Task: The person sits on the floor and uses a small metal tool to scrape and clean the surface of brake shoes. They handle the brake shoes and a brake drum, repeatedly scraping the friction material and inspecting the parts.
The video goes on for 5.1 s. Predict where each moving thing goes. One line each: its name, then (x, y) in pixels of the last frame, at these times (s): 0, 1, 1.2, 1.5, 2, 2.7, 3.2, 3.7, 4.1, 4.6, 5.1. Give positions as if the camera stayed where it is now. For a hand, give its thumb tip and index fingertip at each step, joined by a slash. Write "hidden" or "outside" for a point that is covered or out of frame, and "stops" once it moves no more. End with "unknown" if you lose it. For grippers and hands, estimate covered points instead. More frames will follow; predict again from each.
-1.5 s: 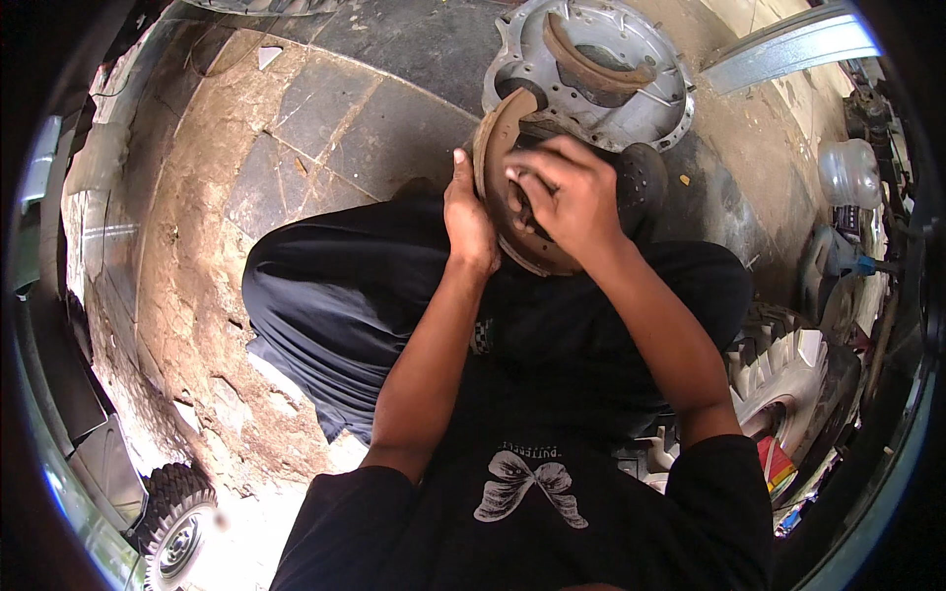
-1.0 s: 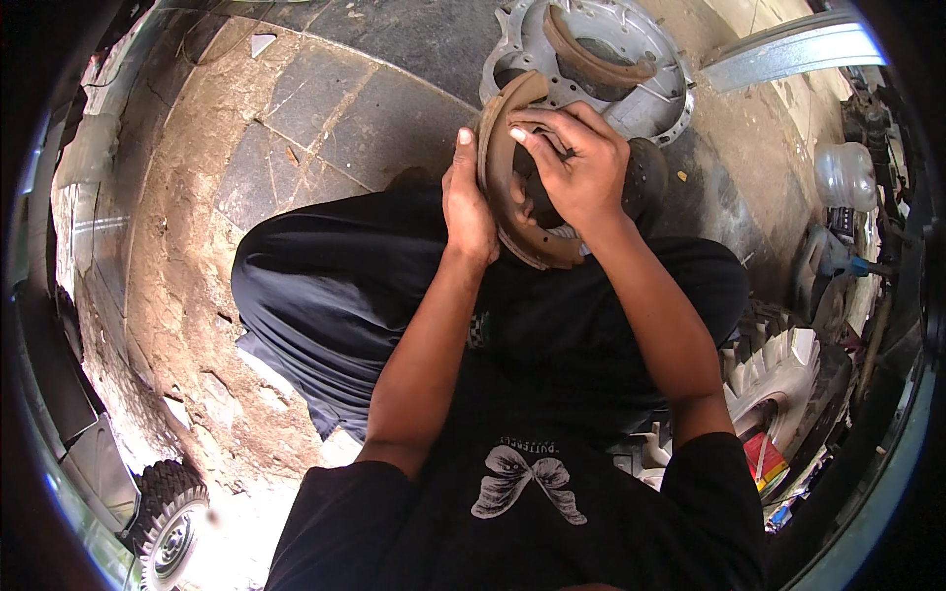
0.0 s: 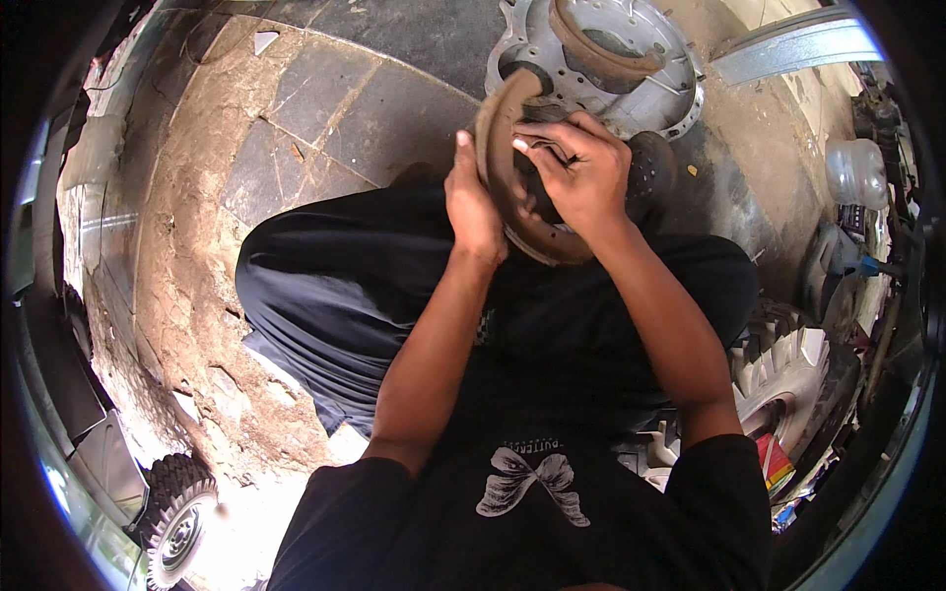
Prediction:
rusty curved brake shoe: (495, 174) (499, 172) (499, 172) (497, 171) (505, 177) (518, 181) (521, 180) (514, 177) (518, 176) (495, 187) (449, 182)
small flat brown scraping tool: (531, 139) (526, 134) (527, 129) (518, 150) (550, 113) (561, 103) (577, 99) (562, 109) (572, 97) (619, 79) (571, 100)
left hand: (453, 137)/(510, 155) (451, 134)/(503, 137) (456, 133)/(511, 141) (459, 131)/(512, 137) (458, 128)/(522, 155) (488, 125)/(529, 151) (489, 129)/(531, 156) (483, 130)/(528, 157) (486, 131)/(526, 153) (454, 125)/(495, 139) (405, 138)/(431, 140)
right hand: (529, 140)/(528, 123) (522, 149)/(513, 133) (525, 143)/(515, 127) (521, 156)/(514, 141) (545, 118)/(544, 101) (547, 111)/(551, 98) (551, 115)/(555, 103) (546, 116)/(552, 105) (549, 106)/(554, 96) (605, 83)/(602, 74) (567, 108)/(552, 102)

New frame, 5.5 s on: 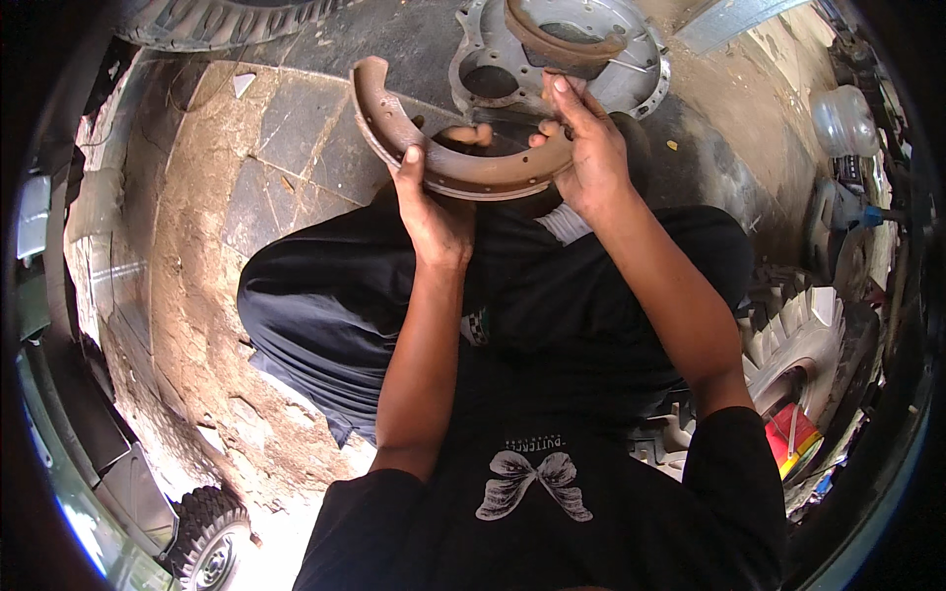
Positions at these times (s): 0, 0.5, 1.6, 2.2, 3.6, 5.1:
rusty curved brake shoe: (443, 168) (532, 194) (618, 229) (498, 150) (468, 151) (466, 149)
small flat brown scraping tool: (562, 81) (589, 69) (649, 40) (568, 74) (491, 128) (488, 137)
left hand: (393, 150)/(428, 118) (310, 143)/(353, 102) (570, 230)/(550, 199) (519, 182)/(496, 170) (464, 152)/(473, 175) (467, 153)/(470, 175)
right hand: (560, 80)/(547, 80) (578, 75)/(564, 61) (646, 50)/(600, 22) (565, 84)/(557, 71) (493, 140)/(487, 121) (492, 143)/(484, 128)

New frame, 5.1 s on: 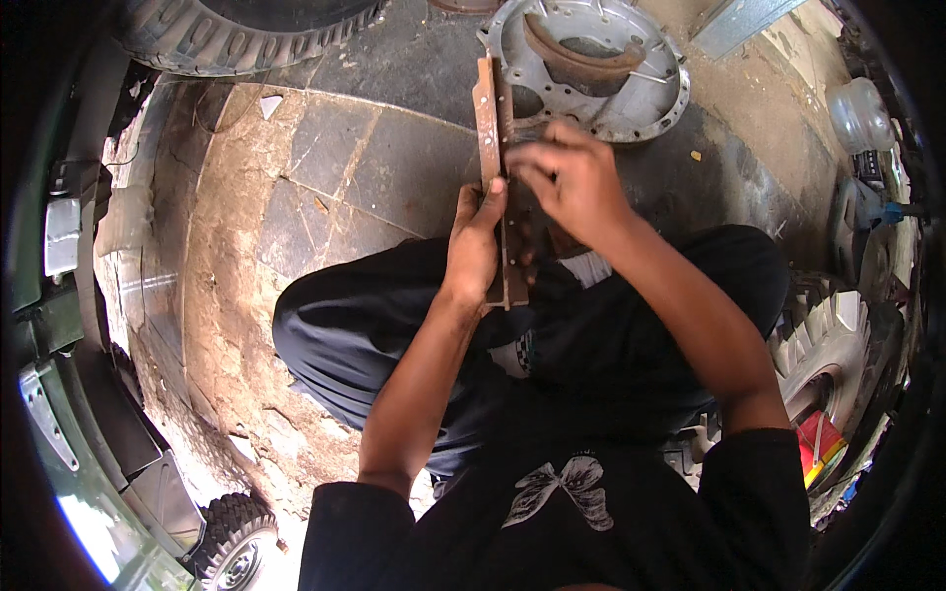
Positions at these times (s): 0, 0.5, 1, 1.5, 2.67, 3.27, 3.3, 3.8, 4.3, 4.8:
rusty curved brake shoe: (497, 171) (491, 172) (491, 173) (474, 160) (465, 161) (490, 171) (486, 167) (484, 157) (486, 162) (484, 165)
small flat brown scraping tool: (517, 160) (513, 164) (513, 163) (608, 55) (513, 160) (510, 186) (509, 177) (508, 169) (508, 181) (510, 192)
left hand: (497, 176)/(501, 196) (491, 173)/(500, 192) (490, 175)/(500, 196) (445, 164)/(481, 181) (436, 170)/(478, 180) (468, 174)/(493, 192) (469, 170)/(494, 189) (478, 166)/(494, 185) (483, 171)/(495, 187) (485, 170)/(496, 186)
right hand: (521, 165)/(513, 151) (515, 176)/(510, 159) (514, 171)/(508, 156) (596, 72)/(590, 69) (515, 169)/(508, 151) (507, 200)/(502, 184) (507, 193)/(502, 177) (507, 191)/(503, 176) (507, 196)/(507, 179) (511, 194)/(511, 182)

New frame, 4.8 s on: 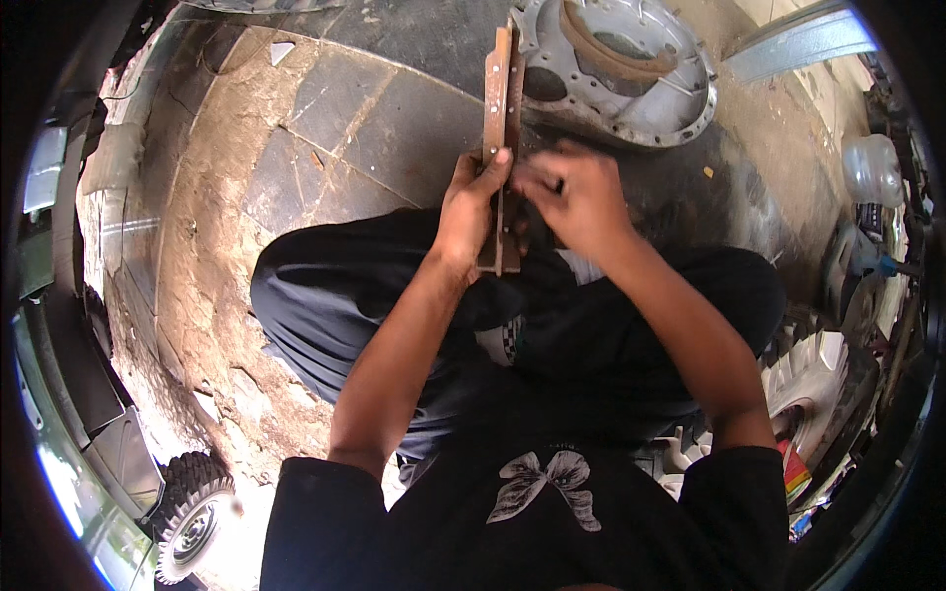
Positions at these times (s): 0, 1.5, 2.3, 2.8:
rusty curved brake shoe: (503, 140) (512, 146) (480, 125) (479, 128)
small flat brown scraping tool: (525, 173) (532, 173) (620, 96) (600, 106)
left hand: (505, 145)/(510, 165) (508, 147)/(514, 164) (438, 137)/(512, 136) (430, 136)/(511, 136)
right hand: (525, 175)/(527, 163) (531, 172)/(529, 154) (622, 104)/(607, 99) (601, 112)/(585, 107)

